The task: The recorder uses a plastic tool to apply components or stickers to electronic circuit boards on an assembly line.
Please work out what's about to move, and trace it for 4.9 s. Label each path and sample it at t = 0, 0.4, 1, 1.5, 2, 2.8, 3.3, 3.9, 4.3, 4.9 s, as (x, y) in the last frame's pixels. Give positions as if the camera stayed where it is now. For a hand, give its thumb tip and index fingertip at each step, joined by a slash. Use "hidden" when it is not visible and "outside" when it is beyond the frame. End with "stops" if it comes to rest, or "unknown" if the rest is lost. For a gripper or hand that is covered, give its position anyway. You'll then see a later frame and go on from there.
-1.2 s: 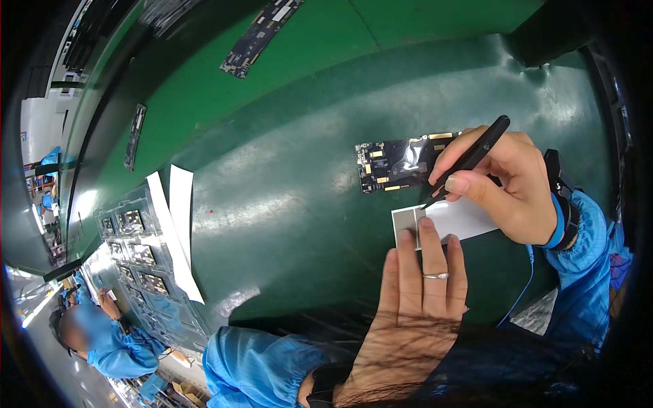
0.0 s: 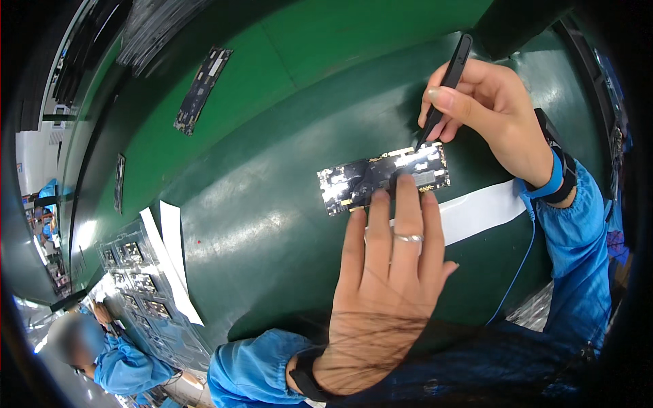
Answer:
black tweezers: (446, 90) (442, 99) (436, 98) (460, 105) (437, 182) (444, 156) (437, 172) (432, 171) (458, 84) (446, 86)
small gray sticker: (414, 152) (403, 162) (400, 163) (398, 161) stops
small gray sticker: hidden hidden hidden hidden (388, 236) (398, 225) (412, 245) (407, 235) (430, 148) (432, 149)
left hand: (443, 267)/(421, 206) (440, 262)/(419, 198) (440, 262)/(418, 196) (451, 288)/(425, 207) (444, 304)/(449, 253) (443, 297)/(446, 250) (461, 315)/(461, 270) (466, 308)/(466, 271) (470, 307)/(475, 266) (455, 260)/(437, 185)
right hand: (439, 93)/(426, 97) (434, 104)/(426, 115) (425, 109)/(417, 113) (446, 128)/(434, 123) (424, 209)/(413, 199) (434, 172)/(421, 173) (431, 189)/(423, 189) (422, 193)/(422, 191) (450, 84)/(442, 97) (439, 87)/(434, 97)

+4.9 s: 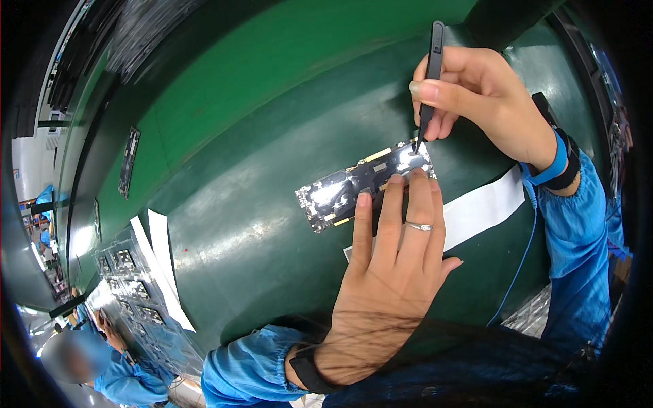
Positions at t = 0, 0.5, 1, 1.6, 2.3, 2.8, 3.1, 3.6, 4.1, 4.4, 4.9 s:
black tweezers: (430, 87) (424, 82) (434, 118) (418, 189) (435, 98) (424, 105) (420, 102) (407, 105) (425, 75) (416, 81) hidden
black circuit board: (366, 186) (365, 186) (353, 191) (353, 191) (359, 188) (360, 182) (362, 180) (362, 184) (370, 170) (360, 181) hidden
small gray sticker: (415, 154) hidden hidden hidden hidden (400, 167) (400, 167) (400, 167) hidden hidden hidden
small gray square sticker: (390, 252) (390, 252) (390, 252) (390, 253) (427, 178) (420, 180) (421, 178) hidden hidden hidden hidden
left hand: (445, 268)/(423, 191) (448, 263)/(423, 182) (457, 318)/(451, 254) (444, 304)/(452, 256) (456, 279)/(430, 201) (450, 286)/(424, 212) (449, 282)/(426, 211) (447, 279)/(427, 207) (455, 266)/(433, 194) (344, 216)/(334, 158) (299, 204)/(237, 135)
right hand: (420, 88)/(417, 99) (413, 92)/(413, 103) (423, 141)/(413, 143) (411, 227)/(406, 210) (423, 97)/(427, 116) (412, 107)/(416, 124) (407, 107)/(412, 124) (392, 113)/(411, 133) (406, 74)/(439, 106) (399, 78)/(411, 108) (406, 43)/(416, 64)

